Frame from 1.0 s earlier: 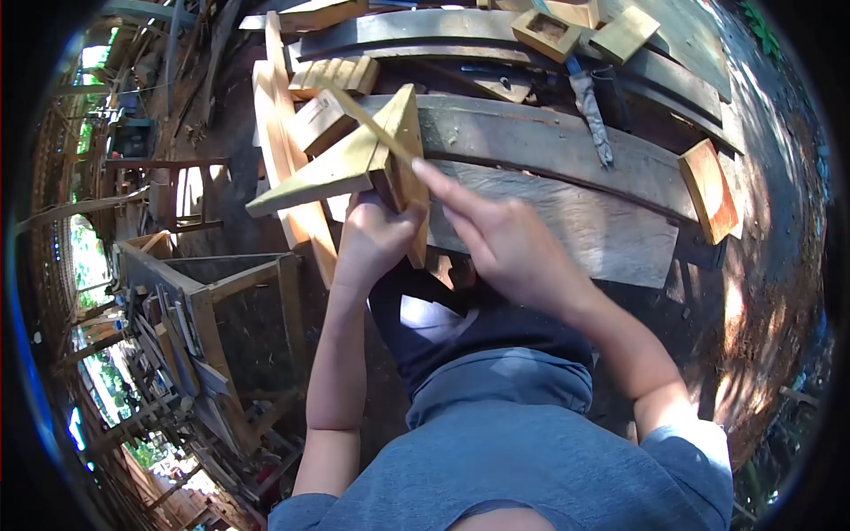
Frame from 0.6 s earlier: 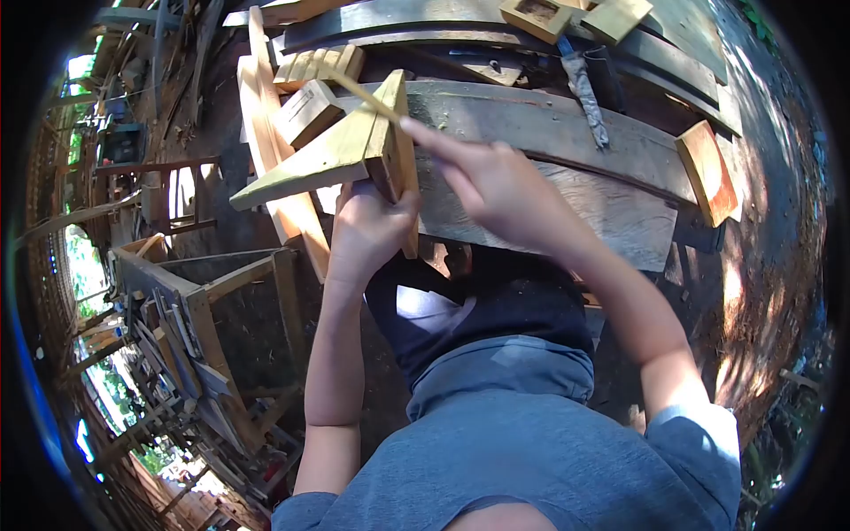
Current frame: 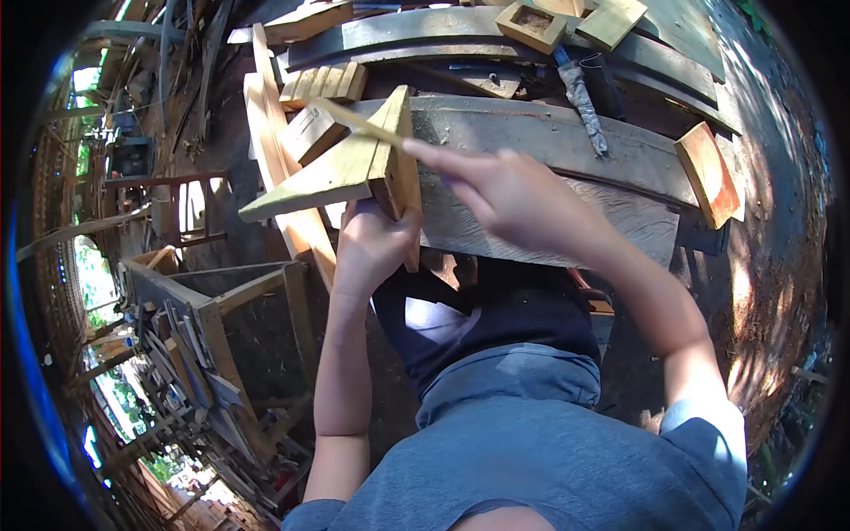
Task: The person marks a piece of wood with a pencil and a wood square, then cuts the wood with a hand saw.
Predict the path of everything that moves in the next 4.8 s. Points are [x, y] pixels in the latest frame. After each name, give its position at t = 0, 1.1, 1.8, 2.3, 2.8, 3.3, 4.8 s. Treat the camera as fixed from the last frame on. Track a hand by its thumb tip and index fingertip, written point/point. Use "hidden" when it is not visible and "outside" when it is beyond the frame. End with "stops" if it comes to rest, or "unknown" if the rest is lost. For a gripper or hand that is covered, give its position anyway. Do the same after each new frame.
angled wooden corner piece: [372, 165] [368, 172] [367, 174] [363, 177] [361, 178] [360, 178] [368, 170]
long flat hand file: [369, 129] [376, 97] [374, 98] [363, 101] [360, 132] [355, 111] [372, 95]
left hand: [413, 205]/[398, 192] [401, 205]/[396, 210] [398, 208]/[396, 198] [393, 206]/[386, 191] [397, 209]/[393, 196] [393, 208]/[390, 197] [409, 215]/[396, 205]
right hand: [457, 181]/[418, 144] [423, 163]/[406, 121] [413, 163]/[397, 125] [399, 154]/[387, 118] [415, 204]/[394, 157] [414, 173]/[390, 128] [436, 143]/[400, 107]

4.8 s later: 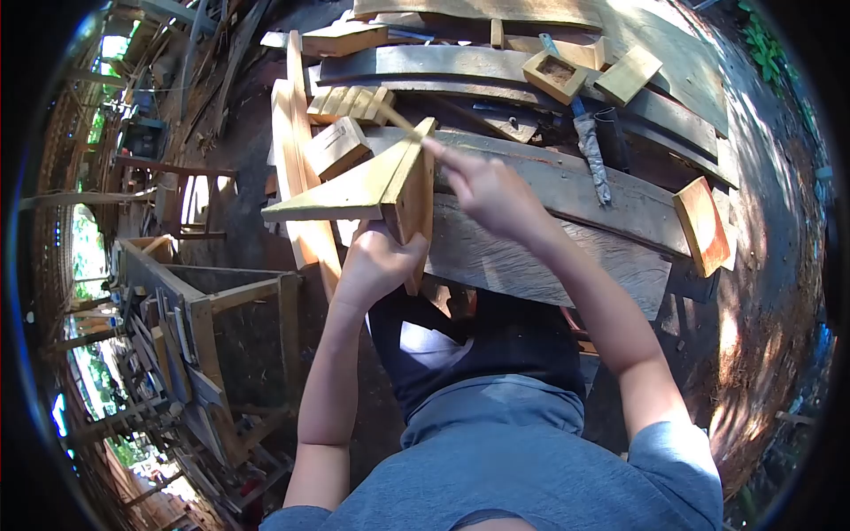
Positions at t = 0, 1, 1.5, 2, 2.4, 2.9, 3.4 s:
angled wooden corner piece: [389, 194] [384, 195] [380, 205] [380, 199] [377, 203] [374, 207] [382, 204]
long flat hand file: [402, 123] [388, 124] [386, 140] [388, 115] [385, 128] [371, 159] [368, 127]
left hand: [423, 242]/[411, 231] [410, 233]/[408, 224] [412, 236]/[407, 223] [408, 232]/[404, 217] [401, 228]/[392, 209] [402, 234]/[395, 217] [413, 232]/[409, 216]
right hand: [455, 178]/[427, 139] [435, 194]/[419, 157] [428, 203]/[412, 168] [419, 176]/[407, 141] [418, 187]/[405, 152] [419, 233]/[402, 197] [417, 185]/[402, 149]

